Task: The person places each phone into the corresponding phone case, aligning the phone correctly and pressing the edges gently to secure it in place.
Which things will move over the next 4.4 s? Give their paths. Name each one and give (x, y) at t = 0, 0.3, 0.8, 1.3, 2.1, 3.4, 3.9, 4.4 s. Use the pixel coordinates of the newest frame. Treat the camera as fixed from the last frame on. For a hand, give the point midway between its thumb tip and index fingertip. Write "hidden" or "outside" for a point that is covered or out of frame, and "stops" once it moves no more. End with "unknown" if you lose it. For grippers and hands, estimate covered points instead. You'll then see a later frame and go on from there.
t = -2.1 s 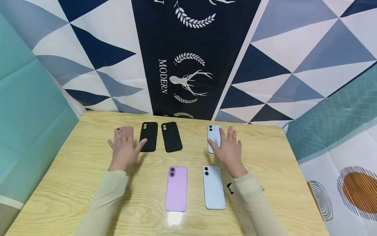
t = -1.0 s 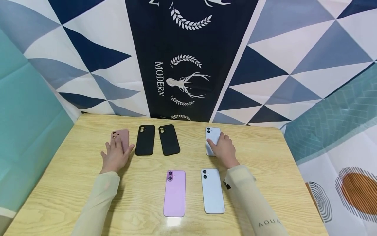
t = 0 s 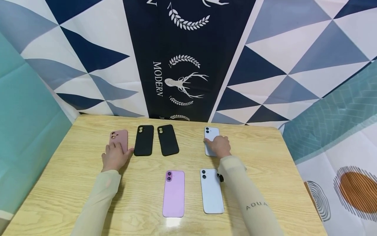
pink phone case: (118, 144) (118, 143) (119, 145) (119, 146) (119, 147) (147, 137) (154, 137) (159, 135)
left hand: (131, 146) (129, 147) (123, 144) (121, 147) (117, 147) (145, 136) (152, 134) (158, 134)
right hand: (216, 144) (216, 145) (217, 143) (218, 139) (222, 137) (218, 133) stops

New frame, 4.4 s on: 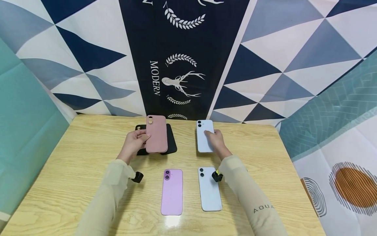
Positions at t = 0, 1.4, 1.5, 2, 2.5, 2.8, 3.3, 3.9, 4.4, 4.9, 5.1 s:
pink phone case: (157, 134) (167, 132) (169, 132) (176, 132) (179, 133) (182, 133) (184, 134) (187, 135) stops
light blue phone: (206, 136) (202, 136) (201, 136) (199, 136) (198, 135) (197, 136) (195, 135) (194, 135) (191, 135) stops
left hand: (155, 133) (166, 131) (167, 131) (175, 132) (178, 132) (181, 132) (183, 133) (185, 133) (188, 134) stops
right hand: (215, 131) (211, 131) (210, 131) (208, 131) (207, 131) (206, 131) (204, 130) (206, 127) (203, 127) stops

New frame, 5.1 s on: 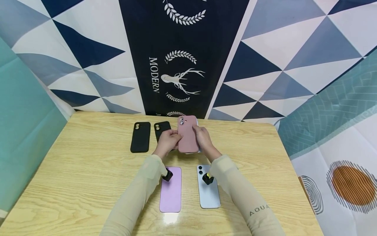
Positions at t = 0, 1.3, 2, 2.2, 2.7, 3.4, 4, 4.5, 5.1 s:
pink phone case: (188, 134) (189, 135) (192, 139) (193, 140) (194, 143) (183, 124) stops
light blue phone: (190, 135) (189, 135) (192, 139) (193, 140) (194, 143) (183, 124) stops
left hand: (188, 134) (190, 138) (183, 128) (185, 130) (186, 133) (171, 123) (172, 123) (173, 124) (184, 126)
right hand: (201, 126) (197, 130) (197, 133) (197, 136) (197, 137) (204, 134) (208, 130) (195, 135) (193, 132)

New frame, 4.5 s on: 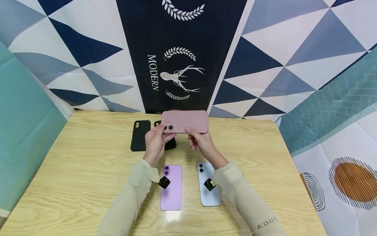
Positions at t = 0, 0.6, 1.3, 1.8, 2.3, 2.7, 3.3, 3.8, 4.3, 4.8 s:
pink phone case: (185, 122) (183, 119) (179, 122) (178, 121) (177, 123) (181, 127) (185, 137) (187, 132) (189, 122) (184, 119)
light blue phone: (185, 122) (183, 119) (179, 122) (178, 121) (177, 123) (181, 127) (185, 137) (187, 132) (189, 122) (184, 119)
left hand: (173, 122) (184, 124) (179, 125) (181, 123) (179, 123) (182, 124) (187, 128) (185, 126) (187, 129) (179, 126)
right hand: (195, 133) (193, 130) (199, 124) (196, 126) (196, 126) (198, 122) (200, 123) (206, 121) (213, 117) (212, 122)

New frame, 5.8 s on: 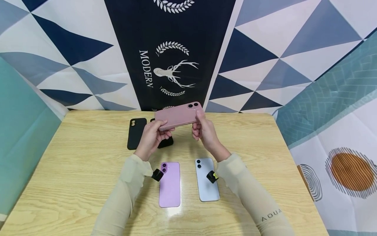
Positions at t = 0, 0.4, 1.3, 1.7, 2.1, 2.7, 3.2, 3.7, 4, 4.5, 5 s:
pink phone case: (179, 116) (181, 116) (186, 117) (188, 116) (189, 115) (189, 113) (189, 113) (189, 110) (189, 110) (188, 117) (189, 117)
light blue phone: (179, 116) (181, 116) (186, 117) (188, 116) (189, 115) (189, 113) (189, 113) (189, 110) (189, 110) (188, 117) (189, 117)
left hand: (173, 122) (175, 123) (177, 123) (178, 125) (180, 125) (180, 125) (182, 126) (184, 127) (186, 129) (180, 126) (185, 128)
right hand: (203, 120) (200, 122) (193, 125) (194, 125) (185, 129) (188, 125) (190, 119) (192, 115) (193, 116) (195, 122) (200, 110)

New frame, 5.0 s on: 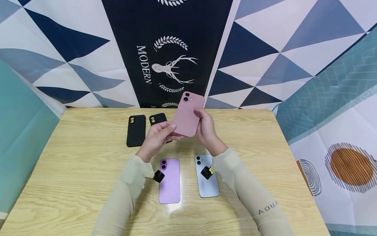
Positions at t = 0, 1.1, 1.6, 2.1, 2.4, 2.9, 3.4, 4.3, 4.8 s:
pink phone case: (188, 114) (200, 122) (211, 124) (212, 127) stops
light blue phone: (188, 114) (200, 122) (211, 124) (212, 127) stops
left hand: (184, 125) (174, 130) (155, 126) (146, 125) (140, 125) (130, 125) (133, 125) stops
right hand: (200, 107) (210, 116) (221, 117) (222, 120) (222, 121) (220, 121) (220, 122) (218, 125) (220, 128)

